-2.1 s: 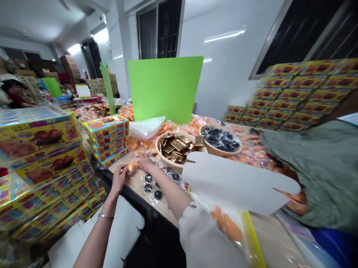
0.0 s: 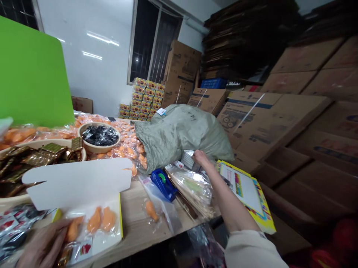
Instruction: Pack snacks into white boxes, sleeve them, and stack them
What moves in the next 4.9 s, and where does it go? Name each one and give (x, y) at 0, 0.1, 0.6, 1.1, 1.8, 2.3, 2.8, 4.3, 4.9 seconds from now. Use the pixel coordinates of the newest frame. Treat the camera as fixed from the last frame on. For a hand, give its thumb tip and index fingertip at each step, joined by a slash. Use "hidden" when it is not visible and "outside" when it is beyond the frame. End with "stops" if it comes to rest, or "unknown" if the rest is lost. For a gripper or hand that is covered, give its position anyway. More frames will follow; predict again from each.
yellow printed box with white interior: (87, 217) (87, 217) (87, 217) (87, 217) (87, 217) (87, 217) (84, 224) (87, 239) (84, 223)
wrapped orange drumstick piece: (74, 229) (74, 229) (73, 229) (70, 229) (66, 230) (66, 230) (66, 230) hidden hidden
silver tray in clear wrapper: (189, 159) (190, 158) (196, 152) (132, 203) (103, 223) (102, 223) (102, 223) hidden hidden
left hand: (62, 232)/(69, 222) (62, 232)/(70, 222) (66, 232)/(71, 224) (72, 239)/(69, 213) (102, 213)/(98, 204) (47, 201)/(18, 193) (55, 218)/(61, 215) outside/(59, 242) (50, 252)/(62, 233)

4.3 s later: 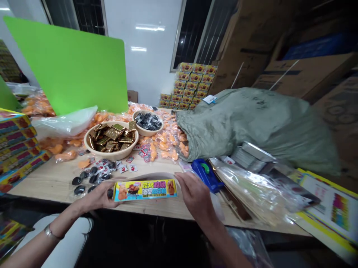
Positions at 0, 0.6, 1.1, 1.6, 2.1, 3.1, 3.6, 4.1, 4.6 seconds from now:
yellow printed box with white interior: (147, 189) (144, 179) (144, 180) (143, 182) (145, 182) (146, 177) (151, 176) (152, 175) (153, 178)
left hand: (120, 198)/(127, 186) (125, 189)/(129, 182) (119, 183)/(125, 171) (123, 170)/(119, 178) (125, 180)/(120, 177) (128, 184)/(127, 176) (143, 174)/(150, 165) (141, 184)/(150, 174) (135, 183)/(147, 177)
right hand: (179, 176)/(172, 175) (171, 161)/(167, 163) (170, 176)/(165, 169) (169, 175)/(166, 170) (170, 175)/(166, 170) (160, 183)/(159, 173) (158, 178)/(156, 166) (158, 181)/(155, 174) (217, 180)/(211, 178)

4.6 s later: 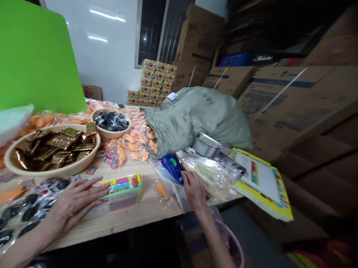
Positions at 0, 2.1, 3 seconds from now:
right hand: (182, 174)/(178, 173) (192, 184)/(189, 181) (105, 200)/(107, 206)

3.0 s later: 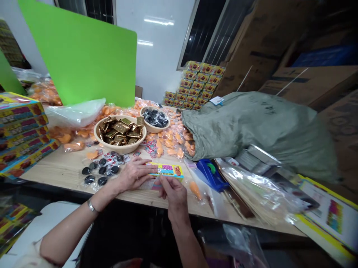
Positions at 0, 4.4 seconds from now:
yellow printed box with white interior: (165, 174) outside
left hand: (151, 177)/(156, 171) (90, 223)/(88, 209)
right hand: (160, 175)/(158, 181) (131, 238)/(129, 241)

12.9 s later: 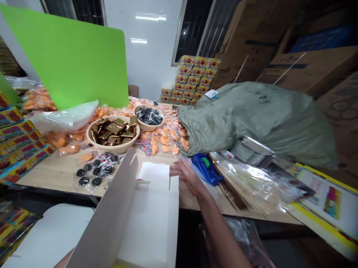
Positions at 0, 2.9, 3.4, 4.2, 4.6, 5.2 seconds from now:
white folding box with yellow flaps: (143, 220) (140, 245) (143, 251) (162, 160) (161, 162) (162, 164)
right hand: (174, 164)/(170, 167) (153, 196)/(149, 194) (168, 205)/(159, 203) (178, 175)/(176, 174) (175, 176)/(176, 175) (177, 178)/(177, 178)

